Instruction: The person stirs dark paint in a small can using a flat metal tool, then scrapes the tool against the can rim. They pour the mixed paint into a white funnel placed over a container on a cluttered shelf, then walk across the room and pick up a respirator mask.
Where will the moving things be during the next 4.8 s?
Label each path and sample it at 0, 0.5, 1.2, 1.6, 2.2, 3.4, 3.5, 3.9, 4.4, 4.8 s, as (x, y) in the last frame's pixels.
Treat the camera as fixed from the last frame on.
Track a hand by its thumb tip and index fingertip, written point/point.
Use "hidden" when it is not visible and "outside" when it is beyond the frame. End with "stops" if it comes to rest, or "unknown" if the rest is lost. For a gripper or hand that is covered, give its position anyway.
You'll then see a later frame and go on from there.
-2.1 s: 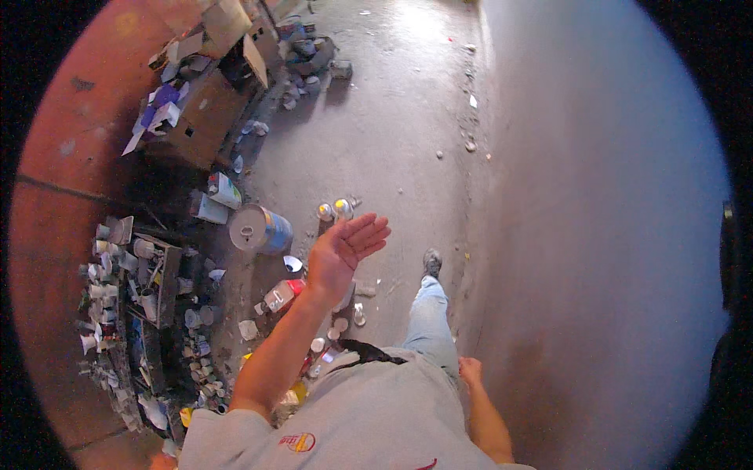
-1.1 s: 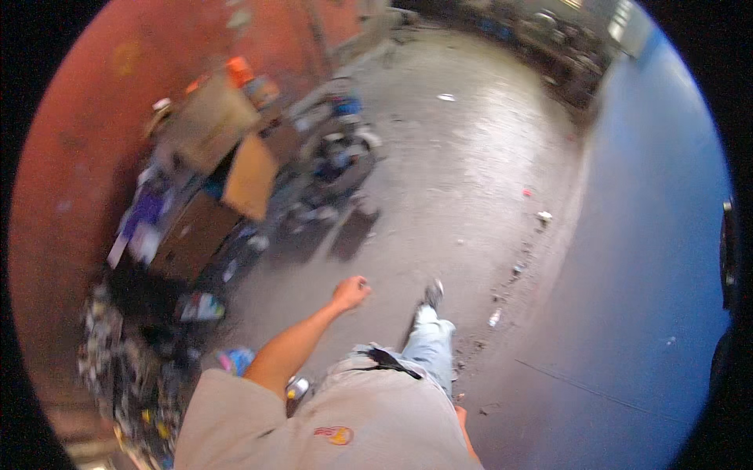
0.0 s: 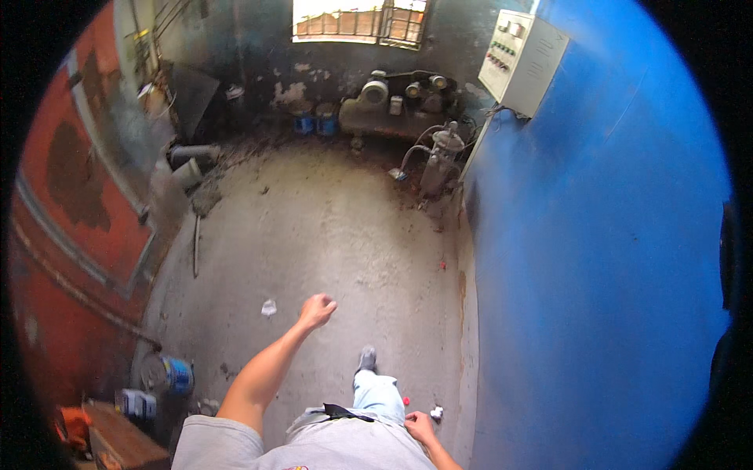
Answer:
left hand: (334, 309)/(329, 310) (454, 145)/(450, 145) (491, 68)/(491, 60) unknown
right hand: (402, 423)/(406, 419) (448, 287)/(447, 290) (432, 295)/(429, 300) (437, 272)/(431, 279) (378, 306)/(370, 315) (369, 448)/(364, 445) outside outside outside outside

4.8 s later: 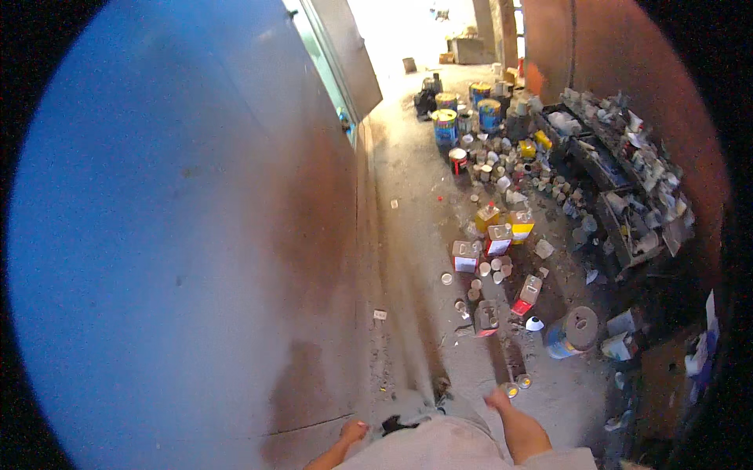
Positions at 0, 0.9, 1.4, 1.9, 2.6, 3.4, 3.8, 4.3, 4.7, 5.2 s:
blue respirator mask with gray filters: hidden hidden hidden hidden (333, 49) (333, 49) (333, 49) (332, 50) (332, 43) (347, 42)
left hand: (367, 427)/(363, 427) (364, 187)/(362, 190) (359, 189)/(359, 191) (368, 95)/(365, 97) (370, 85)/(367, 84) (361, 88)/(362, 91) (347, 55)/(343, 59) (336, 52)/(330, 59) (331, 46)/(328, 50) (345, 50)/(346, 52)
right hand: (482, 397)/(489, 399) (458, 268)/(465, 273) (419, 138)/(423, 141) (428, 137)/(432, 141) (425, 84)/(427, 85) (395, 75)/(398, 76) (378, 65)/(380, 66) (373, 62)/(375, 63) (354, 48)/(355, 50) (350, 41)/(346, 47)

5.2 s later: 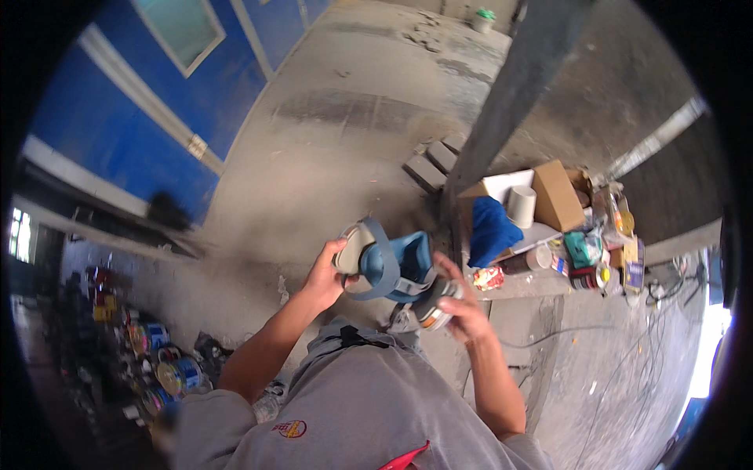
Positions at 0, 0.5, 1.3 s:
blue respirator mask with gray filters: (394, 269) (270, 323) (128, 343)
left hand: (341, 240)/(357, 242) (214, 283)/(226, 273) (140, 369)/(143, 359)
right hand: (439, 302)/(436, 254) (311, 330)/(317, 287) (59, 289)/(53, 279)

